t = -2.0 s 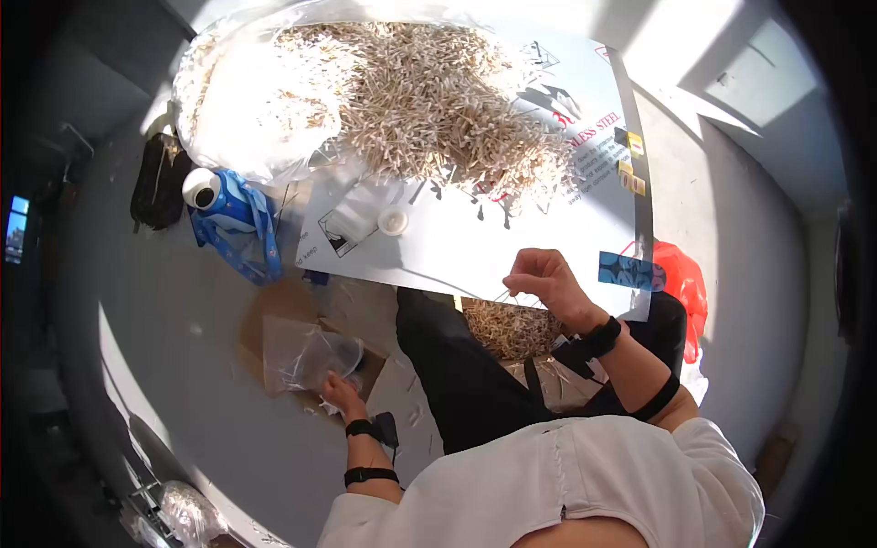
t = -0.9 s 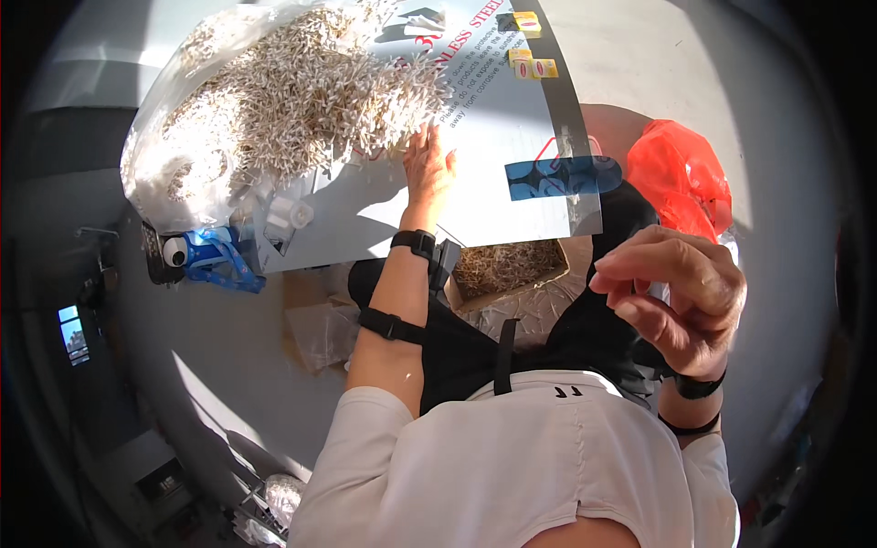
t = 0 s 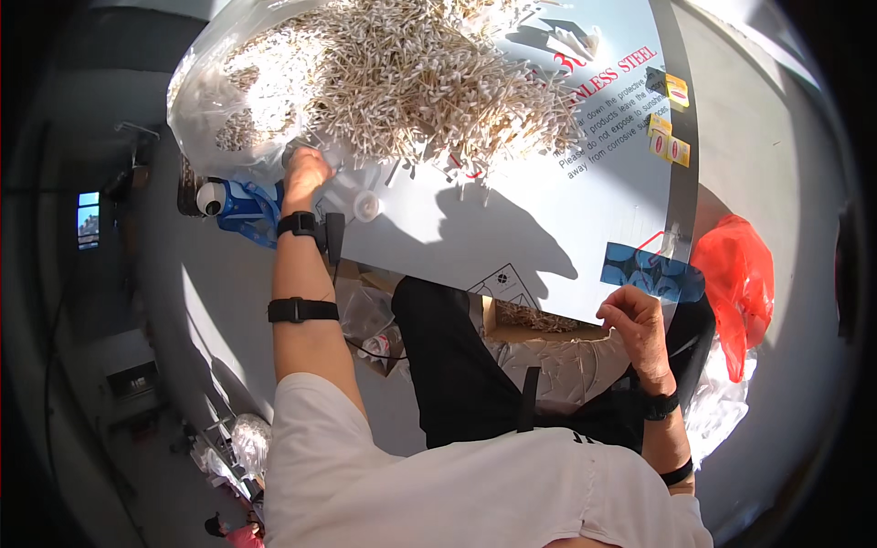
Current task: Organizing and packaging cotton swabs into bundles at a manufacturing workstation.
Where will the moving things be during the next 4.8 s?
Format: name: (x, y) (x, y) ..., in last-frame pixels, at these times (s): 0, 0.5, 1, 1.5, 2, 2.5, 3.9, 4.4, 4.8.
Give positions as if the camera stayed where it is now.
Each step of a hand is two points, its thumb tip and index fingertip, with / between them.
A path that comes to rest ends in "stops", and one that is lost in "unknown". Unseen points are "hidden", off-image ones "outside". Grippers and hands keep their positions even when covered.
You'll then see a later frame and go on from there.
small clear plastic bag: hidden (345, 195) (423, 237) (560, 283) (574, 276) (589, 301) (718, 275) (704, 272) (684, 263)
left hand: (332, 165)/(323, 166) (340, 180)/(335, 185) (409, 221)/(412, 230) (373, 200)/(367, 200) (366, 196)/(362, 203) (573, 291)/(569, 293) (709, 258)/(711, 253) (691, 254)/(697, 246) (675, 246)/(670, 240)
right hand: (602, 307)/(603, 313) (563, 319)/(566, 322) (490, 304)/(509, 238) (553, 290)/(550, 285) (570, 275)/(568, 275) (613, 291)/(615, 285) (700, 283)/(696, 285) (686, 279)/(683, 283) (664, 280)/(660, 282)

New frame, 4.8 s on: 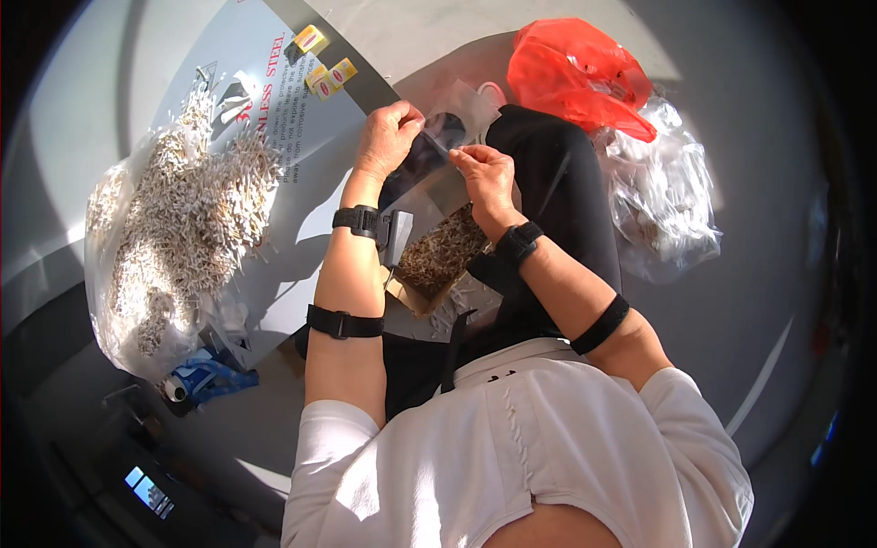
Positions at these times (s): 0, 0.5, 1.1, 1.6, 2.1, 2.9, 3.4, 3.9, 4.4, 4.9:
small clear plastic bag: (452, 121) (446, 134) stops
small bunch of cotton swabs: hidden hidden hidden (250, 179) (266, 179) (345, 207) (349, 204) stops
left hand: (424, 122)/(418, 123) (414, 134)/(413, 133) (282, 215)/(262, 209) (275, 197)/(226, 184) (263, 196)/(220, 175) (365, 221)/(329, 202) (353, 214)/(327, 189) (365, 214)/(329, 186) (390, 221)/(339, 191) (366, 213)/(323, 185)
right hand: (449, 152)/(451, 156) (438, 168)/(445, 170) (418, 172)/(433, 173) (266, 181)/(241, 166) (277, 174)/(271, 167) (339, 194)/(328, 172) (347, 180)/(347, 180) (392, 195)/(394, 193) (385, 199)/(386, 186) (366, 175)/(344, 171)

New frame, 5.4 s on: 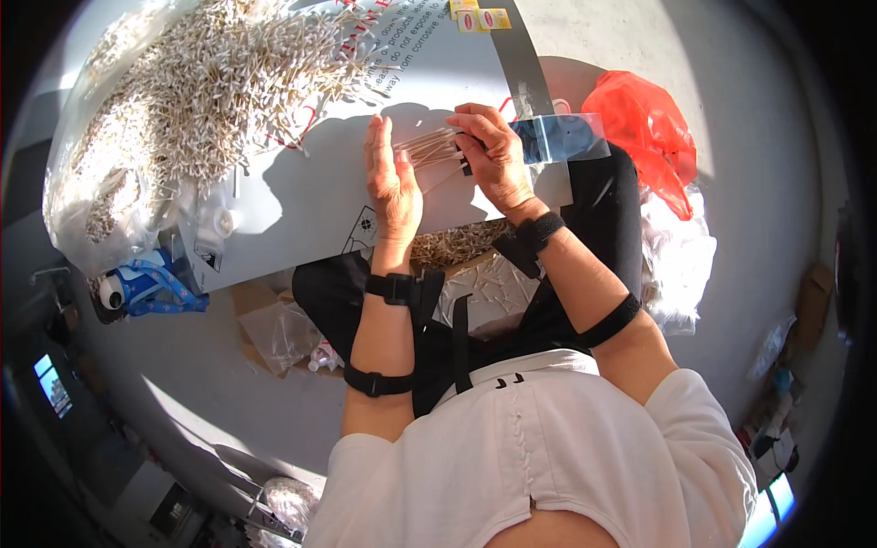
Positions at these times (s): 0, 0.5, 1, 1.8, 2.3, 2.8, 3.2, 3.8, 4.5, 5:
left hand: (417, 149)/(384, 115) (454, 177)/(418, 126) (462, 182)/(419, 129) (441, 192)/(413, 156) (415, 155)/(416, 145) (414, 150)/(415, 133) (405, 157)/(408, 146) (426, 186)/(423, 174) (415, 179)/(415, 157) (413, 153)/(410, 146)
right hand: (457, 140)/(447, 120) (455, 155)/(452, 144) (455, 155)/(454, 149) (454, 154)/(452, 143) (452, 158)/(451, 154) (459, 152)/(458, 134) (447, 147)/(448, 141) (471, 165)/(470, 152) (469, 178)/(474, 174) (453, 147)/(454, 140)

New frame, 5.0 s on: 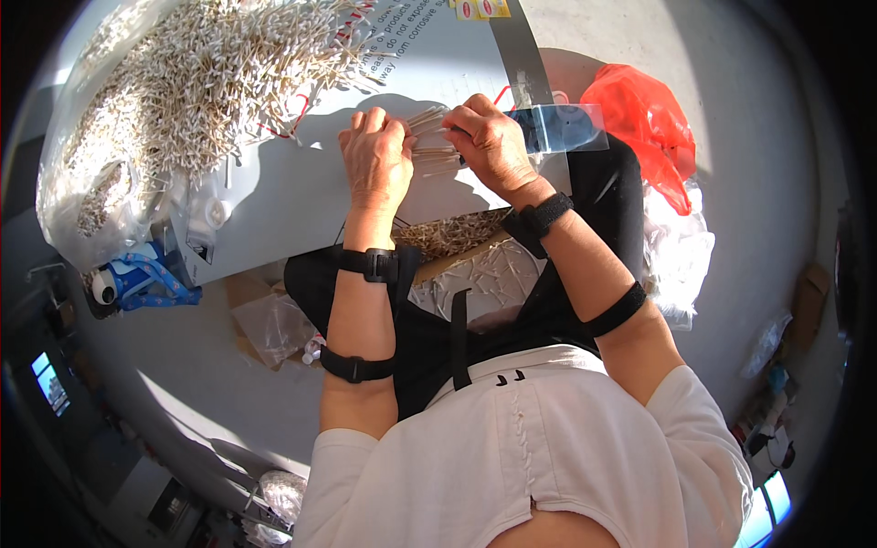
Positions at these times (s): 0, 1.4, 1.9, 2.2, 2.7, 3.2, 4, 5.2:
left hand: (408, 142)/(405, 135) (425, 161)/(405, 127) (446, 170)/(402, 128) (370, 118)/(366, 99) (398, 100)/(395, 92) (380, 91)/(372, 86) (389, 152)/(397, 131) (423, 138)/(414, 103)
right hand: (450, 136)/(450, 129) (455, 137)/(445, 122) (451, 145)/(447, 134) (449, 138)/(449, 125) (455, 136)/(459, 122) (440, 115)/(439, 98) (428, 97)/(425, 97) (454, 127)/(443, 111)

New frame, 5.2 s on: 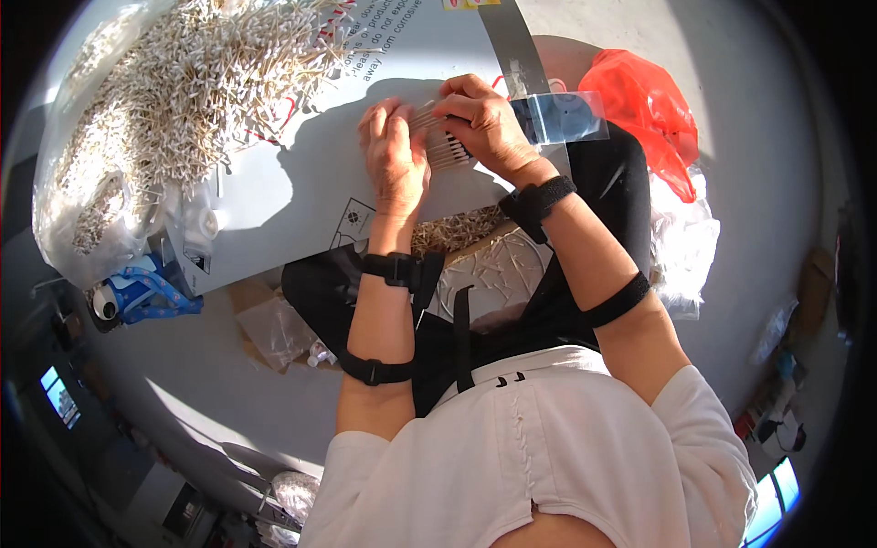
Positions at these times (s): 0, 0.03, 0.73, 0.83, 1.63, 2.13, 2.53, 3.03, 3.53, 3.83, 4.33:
left hand: (416, 135)/(405, 99) (418, 136)/(407, 100) (464, 153)/(433, 104) (458, 151)/(420, 102) (451, 177)/(413, 106) unknown
right hand: (447, 122)/(435, 107) (448, 120)/(434, 106) (486, 99)/(474, 75) (482, 111)/(474, 83) (486, 132)/(488, 96) (473, 157)/(472, 149) (474, 155)/(471, 147) (471, 150)/(471, 147) (464, 140)/(461, 136) unknown

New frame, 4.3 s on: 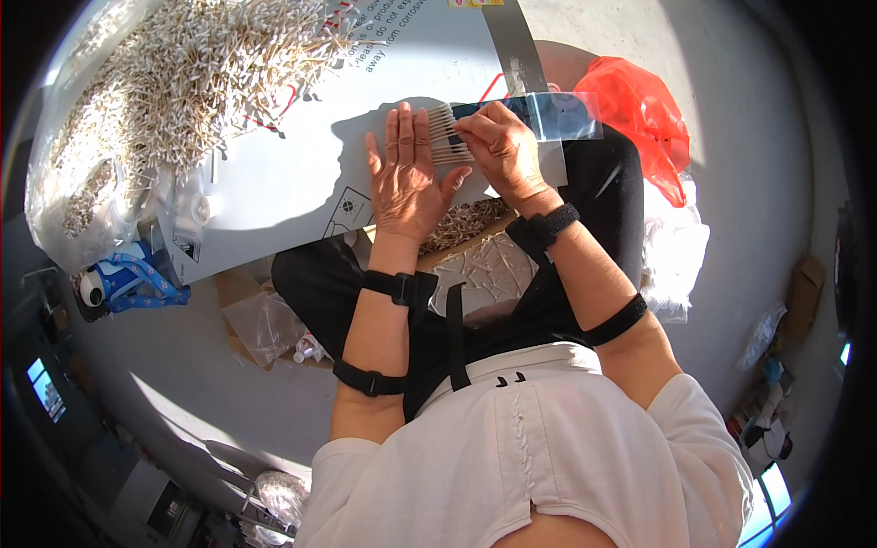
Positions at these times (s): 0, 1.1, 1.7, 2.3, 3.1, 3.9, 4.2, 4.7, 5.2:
right hand: (461, 134)/(459, 129) (469, 158)/(470, 154) (460, 136)/(457, 127) (459, 128)/(455, 119) (452, 117)/(449, 110) (472, 153)/(459, 106) (466, 156)/(461, 137) (470, 143)/(465, 129) (490, 119)/(502, 100)

